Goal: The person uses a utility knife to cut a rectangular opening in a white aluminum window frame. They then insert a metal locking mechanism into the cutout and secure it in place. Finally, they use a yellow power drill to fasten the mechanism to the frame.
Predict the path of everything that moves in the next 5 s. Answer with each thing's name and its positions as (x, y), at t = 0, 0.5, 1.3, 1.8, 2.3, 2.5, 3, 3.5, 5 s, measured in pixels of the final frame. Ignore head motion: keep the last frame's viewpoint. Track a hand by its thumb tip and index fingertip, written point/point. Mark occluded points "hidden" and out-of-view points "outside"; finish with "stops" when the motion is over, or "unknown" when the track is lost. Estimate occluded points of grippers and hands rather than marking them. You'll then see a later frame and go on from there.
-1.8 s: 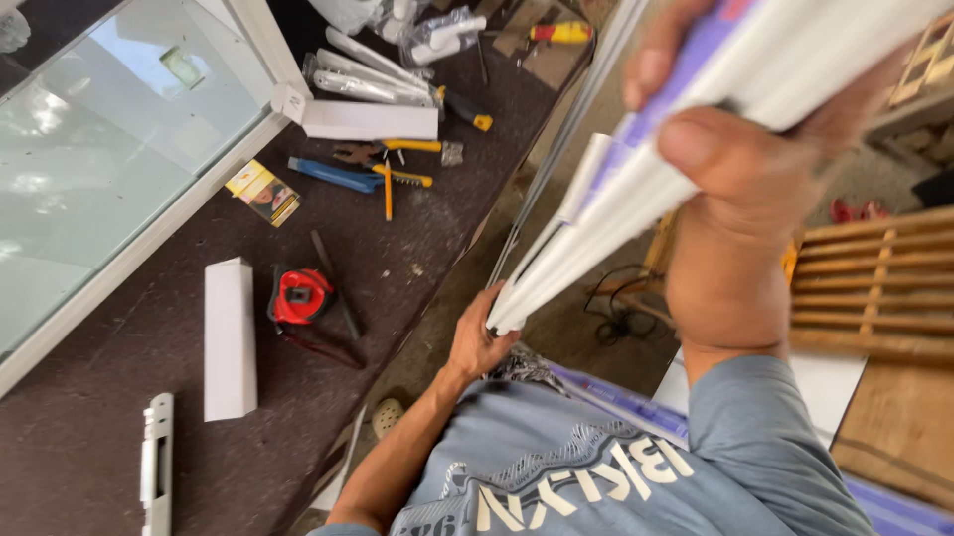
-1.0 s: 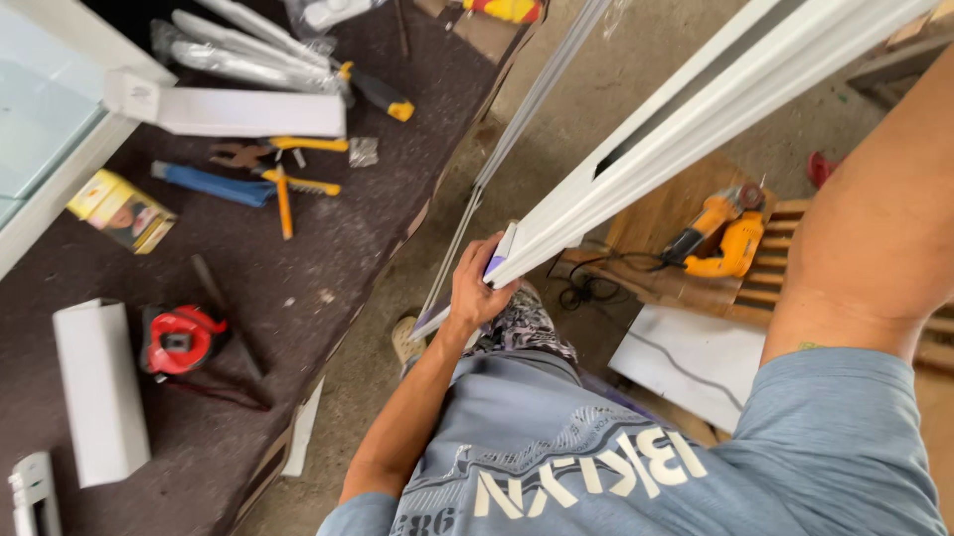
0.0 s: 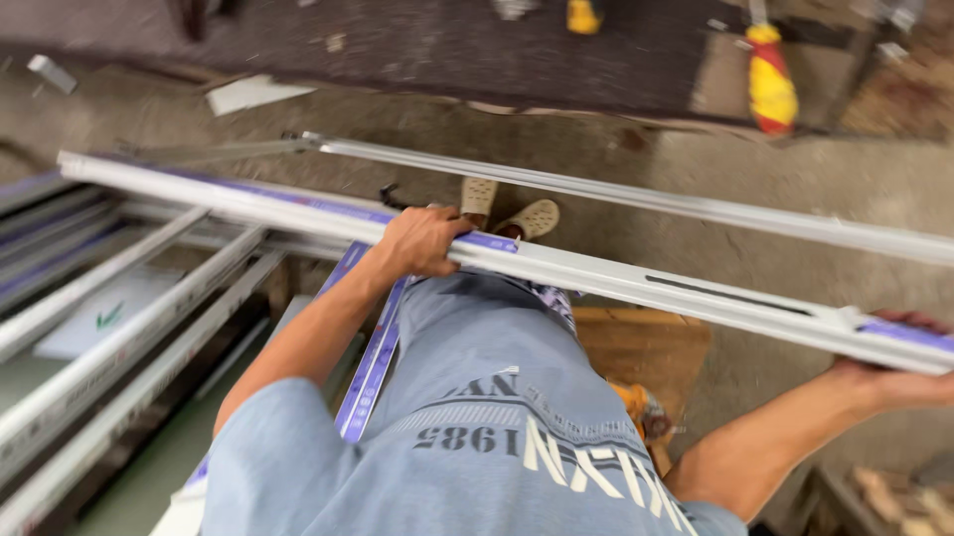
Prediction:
long white aluminum frame profile with slot and purple film: (626, 286) (523, 223) (616, 203) (603, 186) (618, 132) (635, 113) (630, 108) (586, 123) (552, 161)
yellow power drill: (641, 424) (641, 424) (641, 424) (641, 424) (641, 424) (641, 424) (673, 436) (623, 463) (572, 259)
left hand: (451, 263)/(468, 231) (388, 202)/(408, 183) (394, 167)/(402, 151) (477, 165)/(481, 145) (572, 151)/(598, 113) (585, 140)/(610, 99) (577, 123)/(603, 72) (557, 125)/(569, 96) (587, 185)/(580, 161)

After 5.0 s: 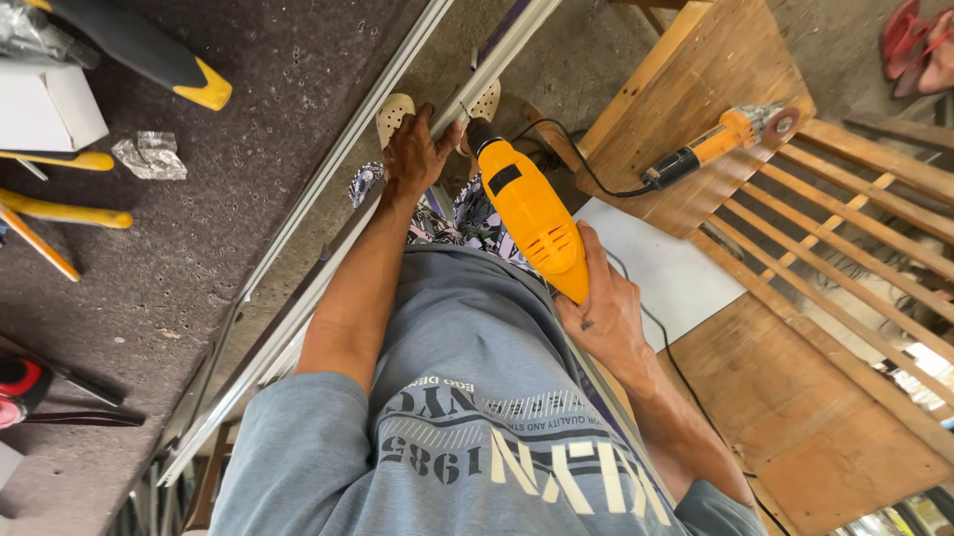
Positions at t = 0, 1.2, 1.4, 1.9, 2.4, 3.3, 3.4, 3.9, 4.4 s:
long white aluminum frame profile with slot and purple film: (417, 153) (428, 128) (431, 128) (437, 142) (431, 144) (430, 135) (428, 135) (434, 135) (435, 132)
yellow power drill: (532, 211) (547, 195) (549, 190) (566, 191) (586, 155) (554, 113) (545, 122) (550, 158) (551, 167)
left hand: (460, 124)/(431, 109) (430, 146)/(420, 103) (432, 148)/(420, 110) (433, 157)/(421, 122) (431, 151)/(423, 119) (434, 137)/(424, 107) (435, 137)/(426, 109) (445, 136)/(432, 106) (443, 140)/(430, 109)
right hand: (565, 296)/(585, 222) (558, 299)/(574, 210) (561, 298)/(580, 203) (586, 286)/(601, 200) (613, 243)/(622, 161) (592, 196)/(594, 113) (586, 207)/(589, 122) (590, 250)/(603, 161) (592, 251)/(606, 169)

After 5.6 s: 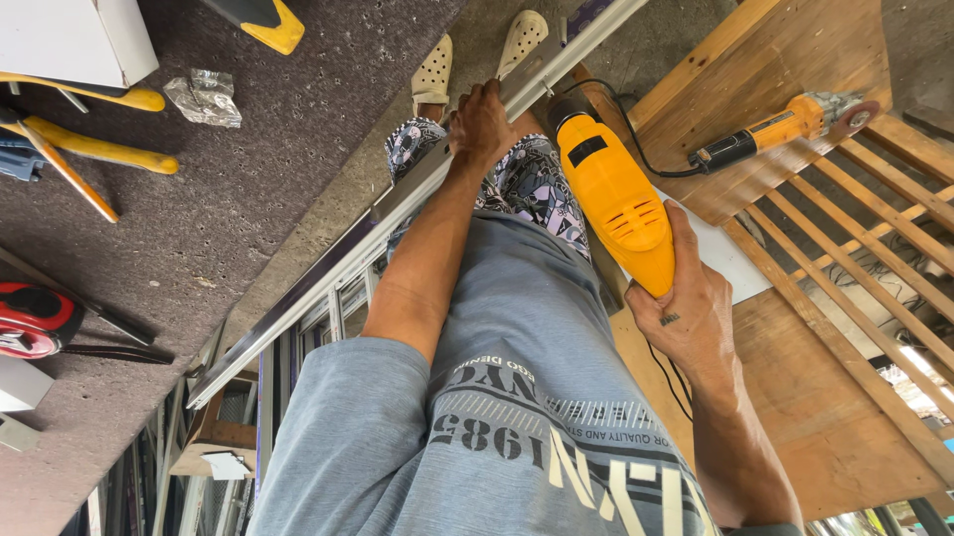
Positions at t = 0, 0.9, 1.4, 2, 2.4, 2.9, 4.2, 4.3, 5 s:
long white aluminum frame profile with slot and purple film: (492, 115) (500, 113) (503, 111) (505, 112) (502, 112) (506, 97) (516, 91) stops
yellow power drill: (614, 198) (619, 197) (616, 199) (612, 199) (637, 192) (638, 195) (609, 189) (607, 188) (618, 181)
left hand: (514, 124)/(497, 87) (520, 122)/(504, 86) (523, 121)/(507, 84) (523, 121)/(507, 88) (526, 113)/(508, 80) (512, 108)/(505, 70) (528, 103)/(516, 69) (531, 103)/(518, 69) (536, 96)/(522, 65)
right hand: (641, 284)/(674, 202) (645, 285)/(680, 205) (643, 284)/(674, 200) (640, 281)/(667, 201) (646, 276)/(675, 213) (629, 275)/(661, 230) (635, 278)/(667, 192) (633, 281)/(663, 193) (632, 267)/(671, 188)

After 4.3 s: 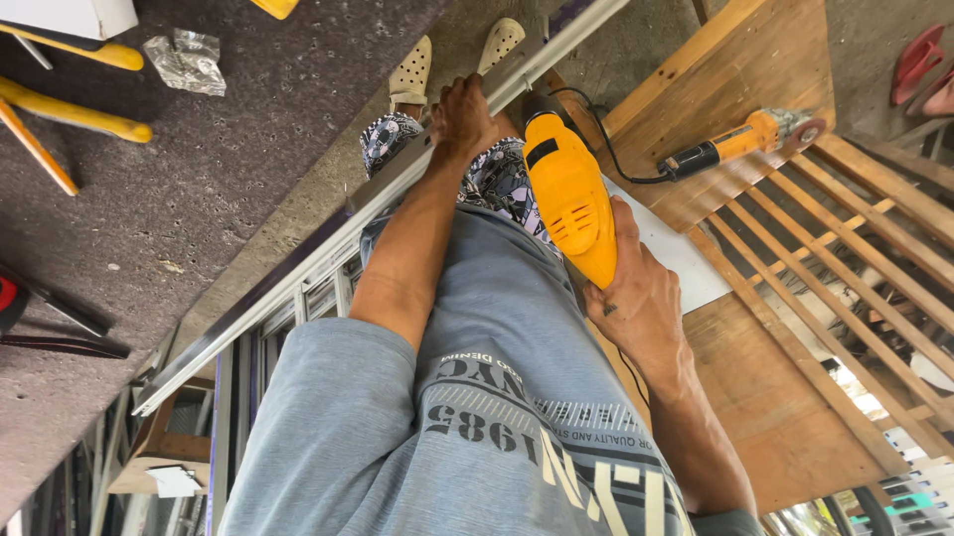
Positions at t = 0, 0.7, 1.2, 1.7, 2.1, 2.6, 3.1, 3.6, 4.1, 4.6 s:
long white aluminum frame profile with slot and purple film: (477, 104) (478, 111) (478, 111) (489, 118) (492, 107) (493, 102) (494, 101) (496, 105) stops
yellow power drill: (569, 192) (579, 185) (580, 145) (614, 180) (619, 186) (618, 183) (599, 186) (613, 188) (626, 187) (608, 174)
left hand: (489, 117)/(477, 83) (494, 111)/(481, 80) (496, 116)/(484, 87) (510, 120)/(499, 90) (501, 113)/(494, 83) (504, 110)/(493, 79) (502, 109)/(496, 81) (505, 106)/(499, 78) (512, 110)/(500, 74) (520, 105)/(506, 73)
right hand: (594, 282)/(621, 197) (593, 268)/(627, 193) (621, 227)/(629, 132) (630, 255)/(652, 193) (619, 269)/(654, 220) (615, 261)/(650, 225) (614, 263)/(643, 204) (620, 270)/(653, 217) (640, 270)/(670, 209) (640, 263)/(661, 180)

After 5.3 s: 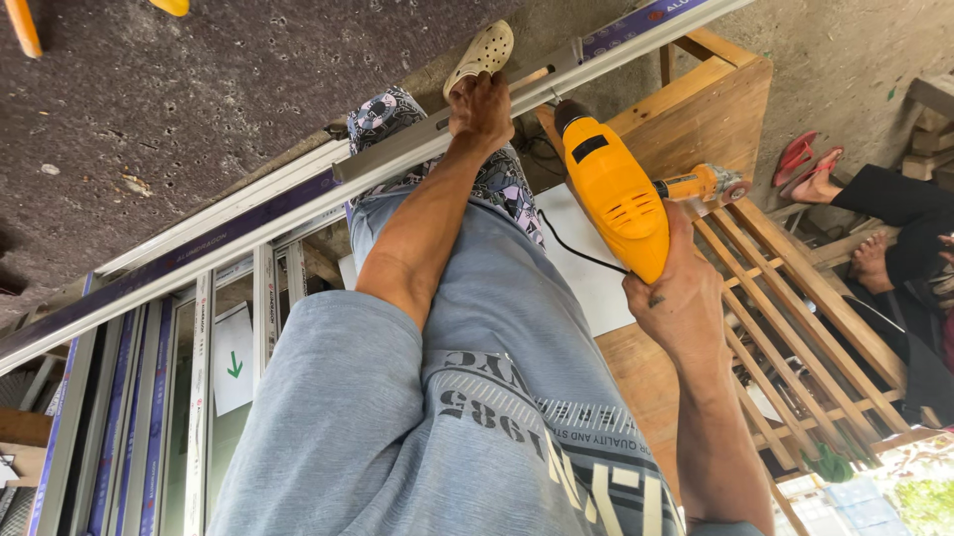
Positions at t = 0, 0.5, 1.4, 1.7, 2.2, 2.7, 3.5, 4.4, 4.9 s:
yellow power drill: (614, 191) (614, 194) (622, 202) (645, 204) (666, 216) (646, 208) (629, 193) (606, 190) (608, 187)
left hand: (501, 122)/(495, 84) (502, 121)/(497, 85) (503, 126)/(500, 91) (504, 122)/(498, 89) (470, 127)/(469, 91) (469, 116)/(465, 85) (489, 137)/(473, 93) (498, 133)/(475, 89) (500, 134)/(478, 88)
right hand: (634, 273)/(662, 202) (636, 273)/(666, 205) (618, 278)/(647, 234) (651, 284)/(681, 241) (663, 297)/(693, 254) (653, 291)/(693, 230) (645, 272)/(681, 205) (637, 268)/(660, 194) (641, 264)/(660, 183)

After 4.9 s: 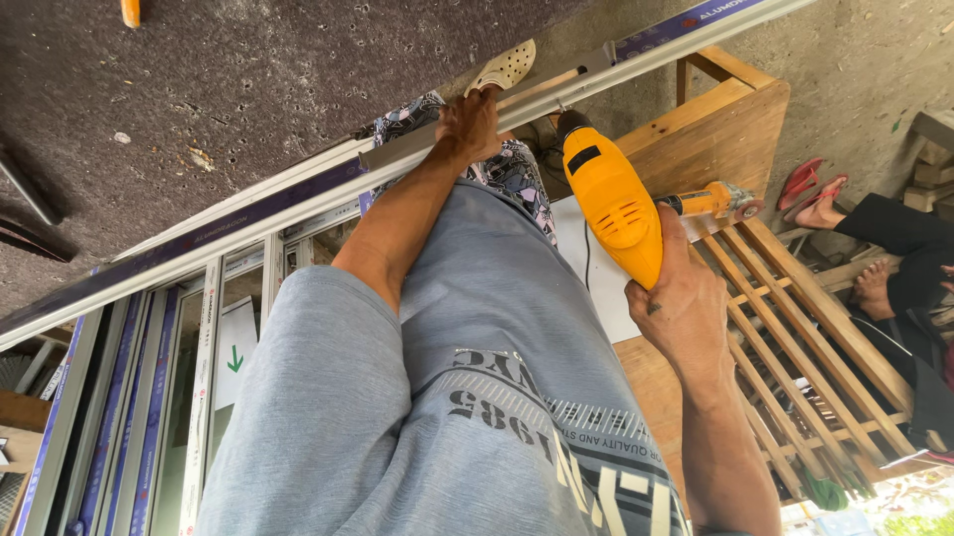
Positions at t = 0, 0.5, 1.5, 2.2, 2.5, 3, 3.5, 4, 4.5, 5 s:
long white aluminum frame profile with slot and purple film: (484, 119) (481, 118) (478, 113) (475, 114) (477, 119) (481, 120) (471, 117) (453, 91) (455, 95) (456, 103)
yellow power drill: (613, 201) (641, 220) (614, 201) (597, 201) (620, 185) (616, 172) (607, 214) (609, 209) stops
left hand: (507, 143)/(488, 96) (504, 141)/(479, 101) (479, 133)/(466, 94) (487, 136)/(476, 91) (494, 140)/(476, 98) (483, 135)/(481, 100) (493, 134)/(473, 93) (442, 112)/(444, 85) stops
right hand: (640, 278)/(663, 200) (649, 299)/(685, 237) (628, 282)/(662, 216) (627, 277)/(646, 209) (645, 258)/(666, 186) (651, 246)/(661, 166) (622, 288)/(652, 224) (609, 286)/(648, 236) (610, 279)/(643, 226) (615, 283)/(647, 225)

